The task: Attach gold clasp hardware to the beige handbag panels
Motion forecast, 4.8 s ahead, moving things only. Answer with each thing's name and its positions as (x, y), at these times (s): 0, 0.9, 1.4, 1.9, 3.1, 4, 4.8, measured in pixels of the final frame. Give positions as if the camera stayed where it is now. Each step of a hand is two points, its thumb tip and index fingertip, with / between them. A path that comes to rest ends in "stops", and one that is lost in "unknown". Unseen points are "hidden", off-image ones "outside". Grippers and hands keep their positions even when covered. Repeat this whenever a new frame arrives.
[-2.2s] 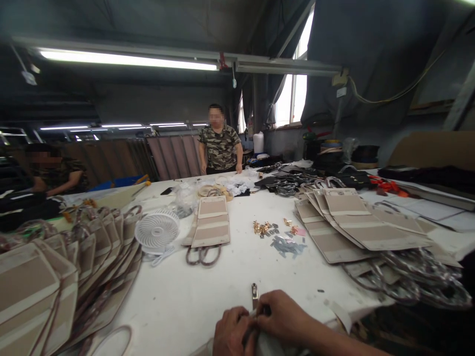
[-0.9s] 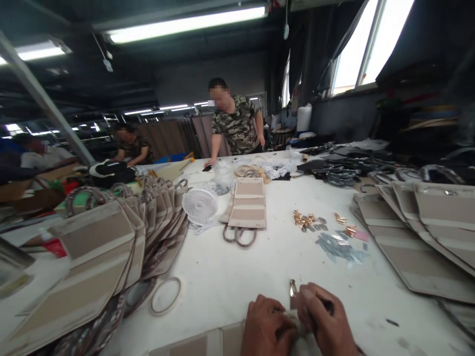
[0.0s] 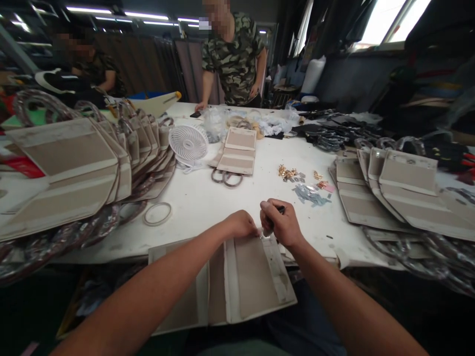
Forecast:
dark-handled hand tool: (273, 218) (269, 222) (275, 233) (278, 241) (307, 176) (299, 193) (283, 252)
small silver backing plate: hidden hidden hidden hidden hidden (284, 198) (272, 260)
left hand: (260, 235)/(253, 235) (258, 232)/(253, 237) (259, 232)/(256, 234) (274, 295)/(272, 261) unknown
right hand: (261, 204)/(270, 224) (264, 206)/(271, 224) (264, 237)/(271, 241) (272, 247)/(273, 245) (301, 180)/(300, 179) (279, 193)/(281, 198) (277, 258)/(271, 258)

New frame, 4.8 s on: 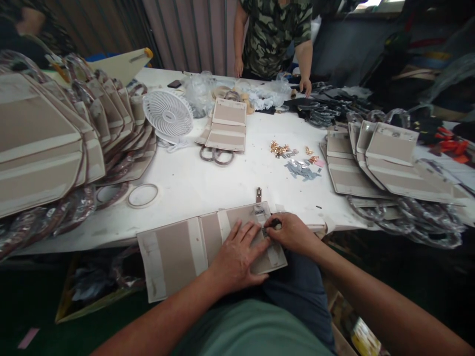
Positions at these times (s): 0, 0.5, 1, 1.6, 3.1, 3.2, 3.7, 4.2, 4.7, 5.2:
beige handbag panel with brown handles: (212, 252) (211, 250) (211, 250) (212, 247) (211, 250) (211, 250) (211, 250) (211, 251) (213, 252) (199, 305)
dark-handled hand tool: (275, 223) (275, 222) (277, 222) (288, 216) (264, 232) (269, 219) (277, 218) (314, 247) (301, 276) (311, 280)
left hand: (268, 277)/(271, 239) (268, 275)/(269, 237) (269, 274)/(270, 238) (270, 271)/(270, 238) (268, 272)/(269, 235) (267, 276)/(269, 238) (267, 276)/(268, 239) (268, 273)/(269, 241) (260, 271)/(270, 245) (214, 274)/(204, 236)
right hand: (269, 229)/(264, 230) (268, 229)/(266, 228) (271, 229)/(268, 225) (294, 190)/(298, 209) (246, 227)/(261, 241) (255, 214)/(269, 233) (273, 206)/(280, 229) (301, 233)/(307, 259) (284, 250)/(281, 250) (280, 278)/(267, 263)

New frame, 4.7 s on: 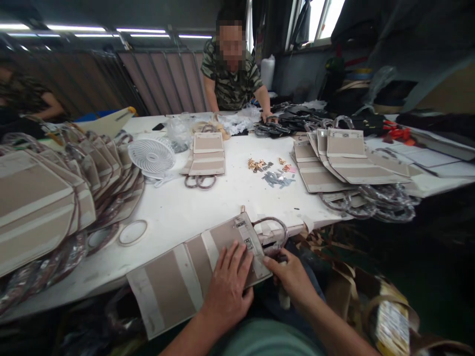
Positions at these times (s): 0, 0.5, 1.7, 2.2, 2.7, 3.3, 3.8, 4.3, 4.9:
beige handbag panel with brown handles: (200, 272) (175, 310) outside hidden (268, 307) (267, 247) (273, 243) (271, 238) (268, 242)
dark-handled hand tool: (283, 277) (263, 269) (284, 263) (270, 248) (261, 238) (238, 211) (237, 221) (242, 222) (210, 217)
small silver backing plate: (248, 243) hidden hidden hidden (222, 292) (229, 250) (232, 244) (233, 244) hidden
left hand: (249, 281)/(253, 253) (188, 282)/(183, 255) outside/(129, 260) unknown
right hand: (264, 255)/(265, 256) (234, 271)/(230, 264) (245, 236)/(238, 250) (134, 313)/(141, 222) (246, 250)/(235, 250) (233, 221)/(231, 220) (237, 200)/(243, 215) (249, 201)/(251, 213) (190, 219)/(208, 232)

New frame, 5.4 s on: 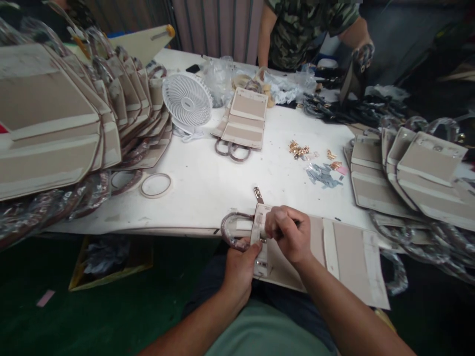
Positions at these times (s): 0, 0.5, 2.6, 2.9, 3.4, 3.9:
beige handbag panel with brown handles: (321, 257) (325, 258) (302, 242) (307, 243) (307, 247) (306, 252)
dark-handled hand tool: (282, 227) (278, 213) (293, 196) (333, 182) (336, 177) (287, 202)
small silver backing plate: hidden (264, 235) (255, 227) (256, 229) (259, 231) (261, 232)
left hand: (264, 240)/(261, 242) (267, 242)/(263, 240) (249, 228)/(256, 207) (248, 230)/(256, 208) (254, 234)/(260, 209) (259, 240)/(259, 210)
right hand: (277, 208)/(279, 233) (273, 214)/(270, 212) (288, 196)/(285, 195) (327, 182)/(327, 179) (330, 181)/(328, 181) (282, 207)/(279, 209)

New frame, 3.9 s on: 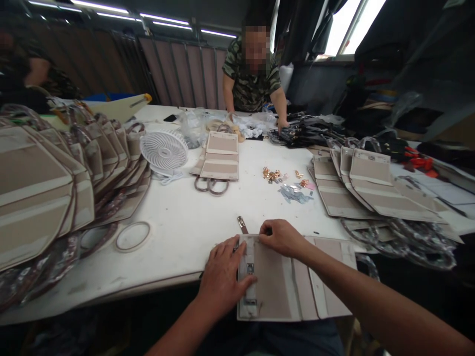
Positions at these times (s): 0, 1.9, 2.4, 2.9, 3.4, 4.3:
beige handbag panel with brown handles: (295, 280) (243, 262) (244, 263) (305, 281) (307, 277) (300, 278)
left hand: (250, 278)/(245, 244) (249, 270)/(238, 266) (253, 269)/(243, 266) (247, 243)/(244, 249) stops

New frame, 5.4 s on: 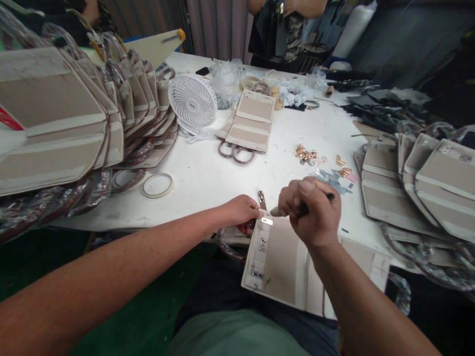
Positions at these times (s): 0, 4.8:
beige handbag panel with brown handles: (251, 122) (209, 301)
left hand: (266, 217)/(259, 221) (104, 355)/(151, 281)

